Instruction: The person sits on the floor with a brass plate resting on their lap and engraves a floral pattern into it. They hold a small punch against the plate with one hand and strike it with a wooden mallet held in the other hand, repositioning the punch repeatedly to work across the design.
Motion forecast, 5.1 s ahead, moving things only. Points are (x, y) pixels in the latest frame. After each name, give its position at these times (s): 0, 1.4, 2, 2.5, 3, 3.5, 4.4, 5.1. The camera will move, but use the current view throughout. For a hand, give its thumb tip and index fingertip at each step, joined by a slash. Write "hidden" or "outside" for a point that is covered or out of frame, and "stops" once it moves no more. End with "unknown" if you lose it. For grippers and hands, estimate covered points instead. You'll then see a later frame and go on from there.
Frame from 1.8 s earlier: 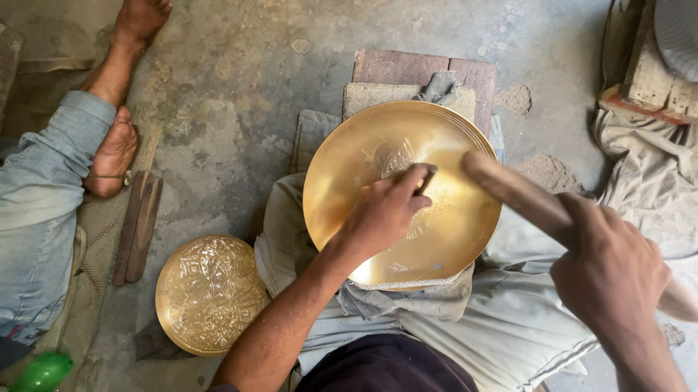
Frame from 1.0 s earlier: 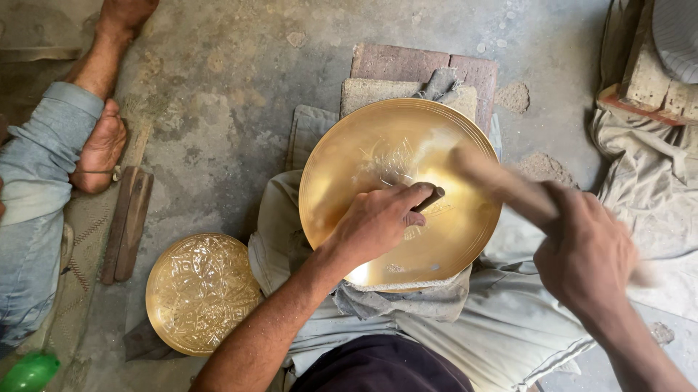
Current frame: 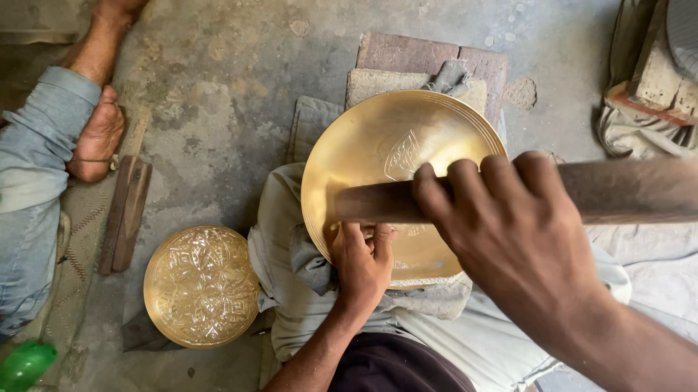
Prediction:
small metal punch: hidden (437, 205) (415, 187) (427, 188) (405, 182) (421, 199) (410, 202) (396, 205)
wooden mallet stick: (523, 196) (555, 231) (564, 268) (574, 205) (590, 222) (584, 220) (542, 197) (525, 199)
left hand: (386, 222)/(374, 216) (430, 222)/(431, 203) (421, 204)/(420, 170) (426, 206)/(428, 182) (417, 205)/(406, 180) (417, 217)/(423, 192) (417, 218)/(408, 193) (388, 225)/(375, 222)
right hand: (458, 200)/(425, 155) (565, 253)/(563, 213) (549, 290)/(580, 255) (573, 220)/(566, 179) (558, 254)/(588, 211) (572, 241)/(594, 201) (560, 201)/(543, 167) (472, 205)/(442, 166)

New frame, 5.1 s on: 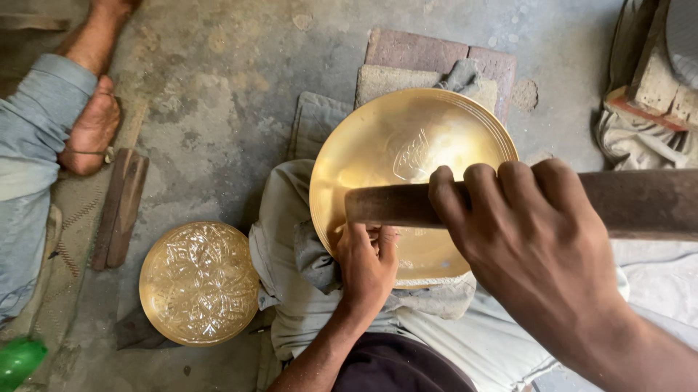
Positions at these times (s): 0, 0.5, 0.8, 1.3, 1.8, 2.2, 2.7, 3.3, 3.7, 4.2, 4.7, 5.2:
small metal punch: (401, 205) (392, 207) (386, 208) (439, 207) (382, 206) (381, 210) (435, 221) (410, 209) (397, 207) (358, 200) (380, 186) (398, 194)
wooden mallet stick: (534, 204) (488, 192) (558, 193) (573, 243) (573, 242) (497, 190) (544, 258) (573, 250) (526, 205) (519, 221) (533, 191) (522, 202)
left hand: (392, 225)/(378, 222) (390, 223)/(378, 216) (406, 213)/(389, 212) (433, 222)/(428, 206) (401, 218)/(381, 198) (402, 220)/(384, 218) (429, 230)/(437, 210) (414, 224)/(407, 200) (410, 222)/(396, 207) (379, 209)/(364, 206) (398, 201)/(382, 181) (406, 209)/(397, 181)
right hand: (481, 208)/(453, 169) (491, 199)/(458, 150) (523, 181)/(486, 142) (568, 252)/(561, 214) (574, 254)/(583, 224) (517, 207)/(508, 159) (543, 262)/(553, 226) (565, 260)/(579, 232) (543, 207)/(525, 170) (553, 243)/(521, 190) (554, 210)/(540, 155) (538, 218)/(512, 164)

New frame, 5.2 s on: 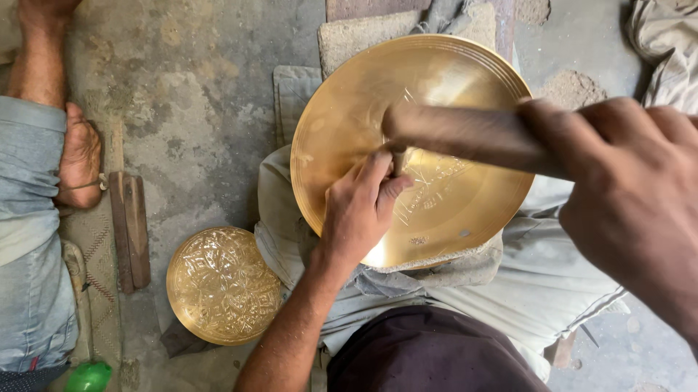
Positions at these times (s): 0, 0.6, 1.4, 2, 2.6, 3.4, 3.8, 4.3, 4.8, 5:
small metal punch: (398, 162) (464, 212) (454, 172) (370, 163) (376, 171) (446, 181) (467, 225) (459, 185) (430, 166) (401, 166)
wooden mallet stick: (551, 145) (535, 280) (564, 212) (548, 156) (521, 137) (582, 224) (540, 301) (589, 270) (585, 193) (550, 160)
left hand: (411, 178)/(394, 147) (437, 201)/(463, 200) (419, 178)/(453, 160) (398, 177)/(375, 165) (400, 180)/(381, 179) (429, 200)/(448, 173) (437, 210)/(456, 211) (427, 198)/(462, 173) (420, 185)/(432, 160) (412, 180)/(402, 159)
right hand: (574, 161)/(531, 99) (514, 294)/(553, 256) (568, 230)/(578, 185) (593, 170)/(542, 106) (558, 143)/(514, 75) (559, 249)/(579, 195) (509, 301)/(559, 278) (542, 284)/(597, 255) (572, 203)/(571, 155) (585, 184)/(556, 118)

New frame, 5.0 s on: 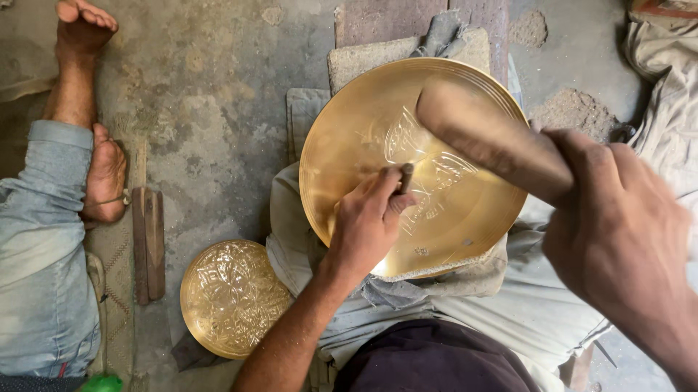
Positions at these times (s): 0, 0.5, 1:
small metal punch: (405, 180) (390, 184) (397, 185)
wooden mallet stick: (545, 172) (546, 167) (528, 156)
left hand: (415, 193)/(405, 173) (411, 194)/(391, 191) (416, 199)/(396, 191)
right hand: (579, 195)/(548, 133) (579, 179)/(547, 117) (559, 173)/(532, 109)

